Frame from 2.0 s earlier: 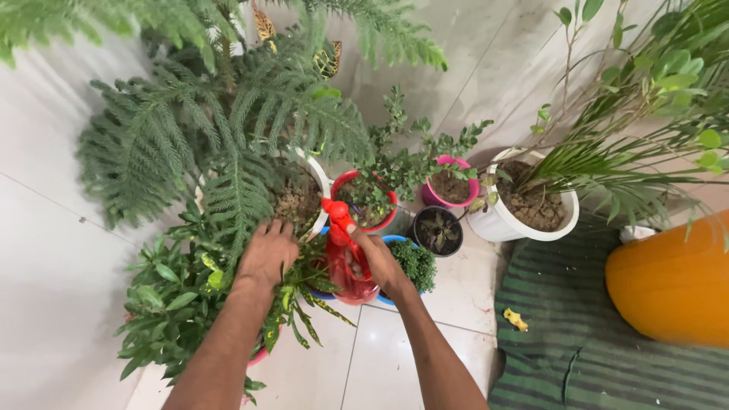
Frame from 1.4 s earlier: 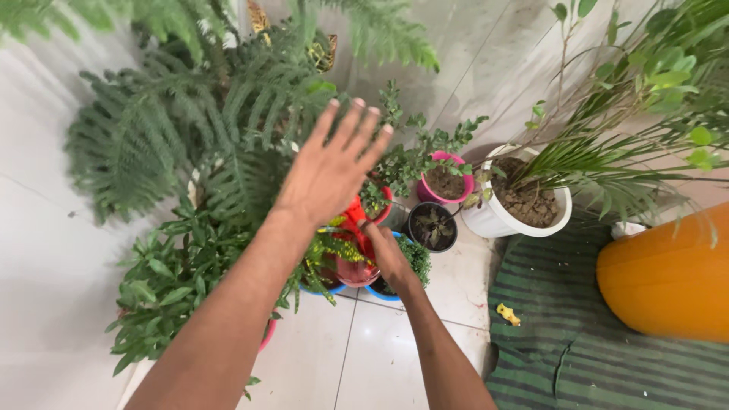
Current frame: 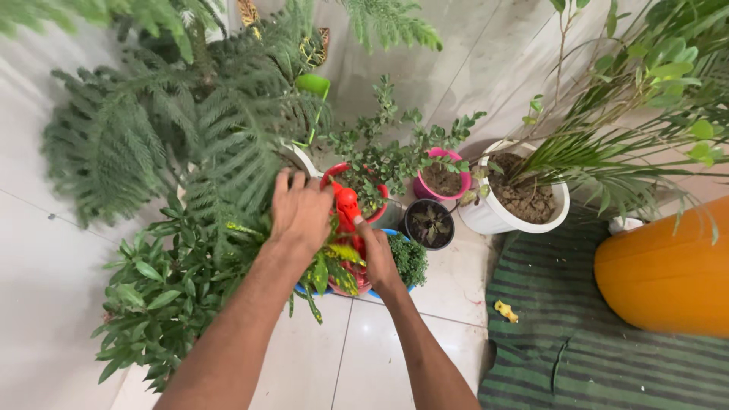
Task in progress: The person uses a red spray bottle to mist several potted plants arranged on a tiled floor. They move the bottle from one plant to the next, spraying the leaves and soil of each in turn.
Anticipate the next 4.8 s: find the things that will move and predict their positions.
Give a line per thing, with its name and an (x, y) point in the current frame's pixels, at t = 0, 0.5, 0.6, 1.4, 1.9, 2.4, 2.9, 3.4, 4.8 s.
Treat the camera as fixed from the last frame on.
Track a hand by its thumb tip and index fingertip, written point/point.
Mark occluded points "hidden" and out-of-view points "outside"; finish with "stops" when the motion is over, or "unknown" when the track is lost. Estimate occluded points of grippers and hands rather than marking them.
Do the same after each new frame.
red pump spray bottle: (349, 239) (348, 250) (349, 249) (354, 248) (358, 244) (356, 252) (362, 252) (365, 262) (371, 242)
left hand: (322, 218)/(322, 197) (364, 208)/(351, 194) (367, 197)/(357, 182) (348, 201)/(352, 189) (378, 142)/(382, 131) (359, 206)/(363, 196) (377, 148)/(384, 131) (373, 213)/(386, 209) (329, 231)/(338, 209)
right hand: (362, 216)/(353, 244) (366, 222)/(358, 253) (369, 221)/(359, 253) (365, 220)/(365, 255) (381, 220)/(374, 252) (375, 220)/(364, 247) (382, 226)/(374, 255) (394, 237)/(376, 263) (398, 235)/(378, 268)

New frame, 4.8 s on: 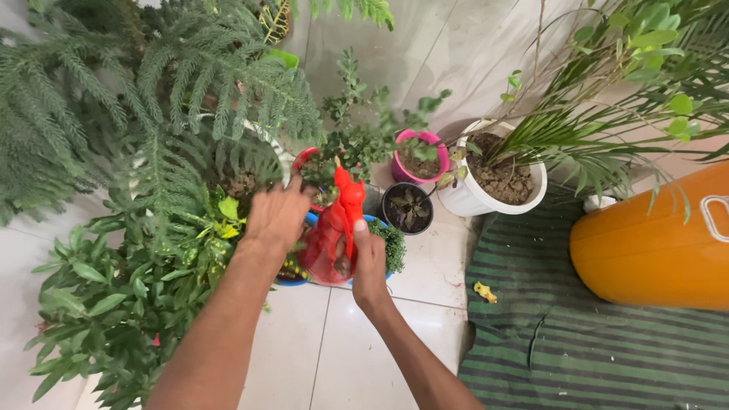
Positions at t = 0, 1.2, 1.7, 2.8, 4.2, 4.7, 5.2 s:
red pump spray bottle: (336, 231) (312, 209) (311, 177) (313, 212) (315, 250) (311, 250) (303, 243)
left hand: (293, 220)/(302, 196) (344, 60)/(336, 41) (319, 111)/(312, 95) (320, 92)/(319, 87) (316, 179)/(316, 180) (282, 145)/(288, 146) (282, 184)/(275, 182)
right hand: (364, 222)/(344, 258) (336, 174)/(319, 213) (334, 132)/(322, 174) (334, 188)/(324, 222) (326, 221)/(324, 261) (312, 229)/(311, 257) (299, 232)/(309, 246)

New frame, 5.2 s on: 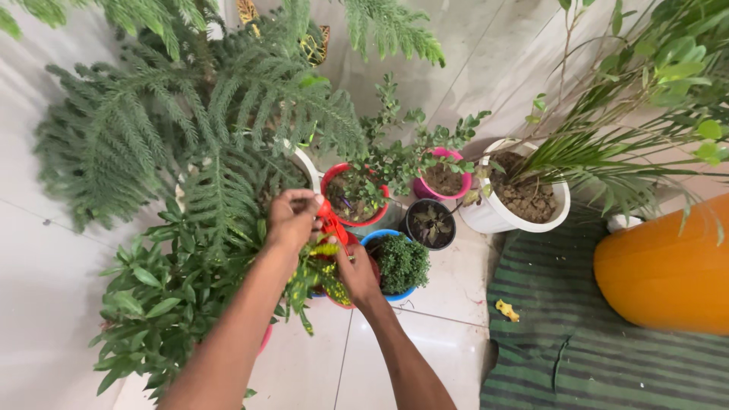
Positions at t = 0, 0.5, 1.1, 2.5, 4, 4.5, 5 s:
red pump spray bottle: (337, 253) (335, 255) (339, 256) (343, 259) (363, 255) stops
left hand: (321, 198)/(314, 196) (315, 216)/(306, 226) (302, 210)/(281, 204) (318, 212)/(290, 213) (402, 157)/(398, 163) (376, 216)/(370, 218) (391, 177)/(384, 180)
right hand: (334, 243)/(341, 257) (338, 245)/(342, 271) (343, 248)/(353, 273) (328, 264)/(331, 276) (389, 237)/(379, 272) (385, 239)/(375, 273) (391, 234)/(376, 269)

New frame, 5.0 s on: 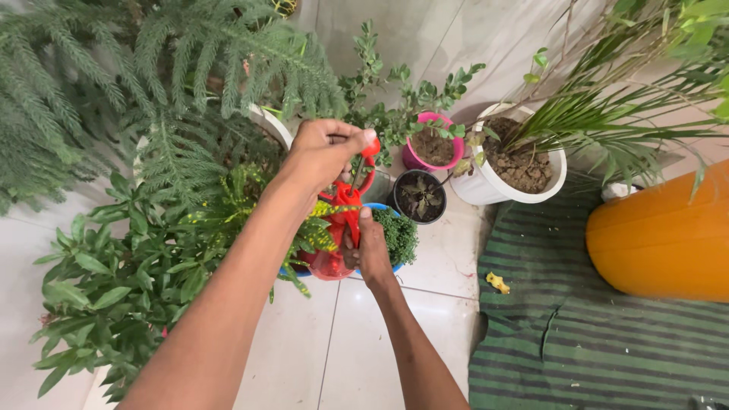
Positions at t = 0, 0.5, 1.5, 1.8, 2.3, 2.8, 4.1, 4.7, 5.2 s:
red pump spray bottle: (337, 233) (331, 234) (334, 233) (334, 231) (346, 231) (351, 234) (344, 231) (327, 251) (346, 274)
left hand: (370, 141)/(363, 145) (341, 180)/(334, 185) (352, 161)/(338, 182) (369, 108)/(351, 131) (383, 169)/(358, 181) (392, 162)/(373, 177) (342, 193)/(329, 196) (310, 261)/(269, 238) (330, 263)/(294, 231)
right hand: (372, 207)/(356, 244) (356, 207)/(346, 245) (364, 204)/(350, 244) (370, 204)/(353, 241) (390, 206)/(366, 242) (394, 210)/(371, 244) (357, 214)/(342, 245) (347, 216)/(345, 258) (372, 227)/(361, 267)

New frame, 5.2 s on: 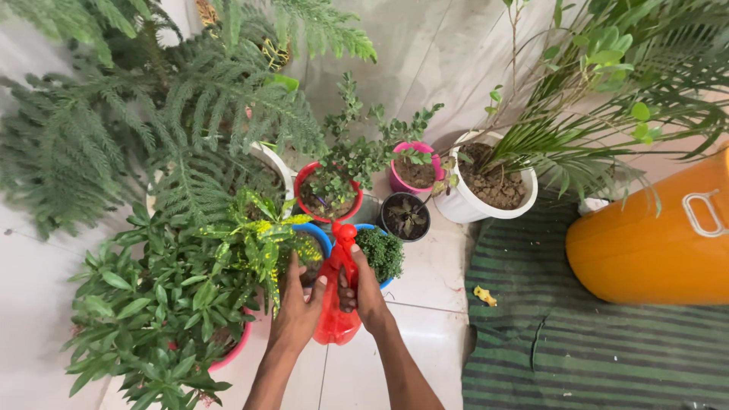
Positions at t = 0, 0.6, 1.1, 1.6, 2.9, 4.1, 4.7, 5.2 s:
red pump spray bottle: (337, 289) (346, 312) (330, 326) (320, 336) (341, 328) (312, 292) (318, 314) (329, 318)
left hand: (323, 280)/(290, 254) (324, 284)/(306, 260) (306, 300)/(286, 278) (292, 332)/(270, 314) (304, 315)/(287, 297) (295, 283)/(266, 256) (295, 269)/(297, 259) (298, 255)/(287, 232)
right hand: (357, 245)/(350, 282) (374, 261)/(355, 290) (340, 268)/(341, 307) (330, 278)/(339, 311) (340, 268)/(340, 303) (329, 246)/(325, 284) (312, 267)/(327, 302) (316, 278)/(332, 312)

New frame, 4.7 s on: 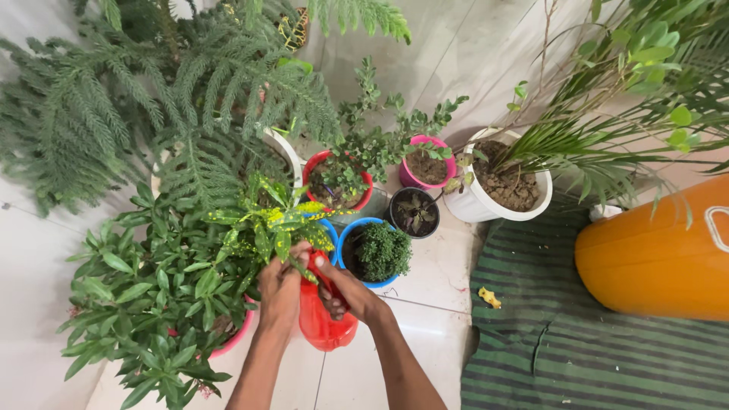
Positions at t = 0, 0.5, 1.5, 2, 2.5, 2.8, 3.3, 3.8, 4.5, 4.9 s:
red pump spray bottle: (325, 305) (336, 310) (339, 312) (345, 310) (339, 293) (335, 300) (346, 291) (363, 303) (365, 293) (359, 282)
left hand: (303, 257)/(305, 247) (308, 244)/(297, 219) (297, 250)/(293, 217) (319, 291)/(316, 247) (320, 293)/(326, 252) (316, 271)/(308, 234) (336, 244)/(327, 185) (338, 264)/(336, 213) (353, 268)/(364, 225) (366, 244)/(370, 210)
right hand: (321, 257)/(334, 293) (324, 268)/(338, 303) (324, 280)/(345, 310) (327, 300)/(336, 299) (328, 285)/(338, 288) (325, 295)/(336, 296) (335, 297)/(344, 287) (352, 296)/(362, 302) (356, 283)/(359, 295) (352, 280)/(358, 290)

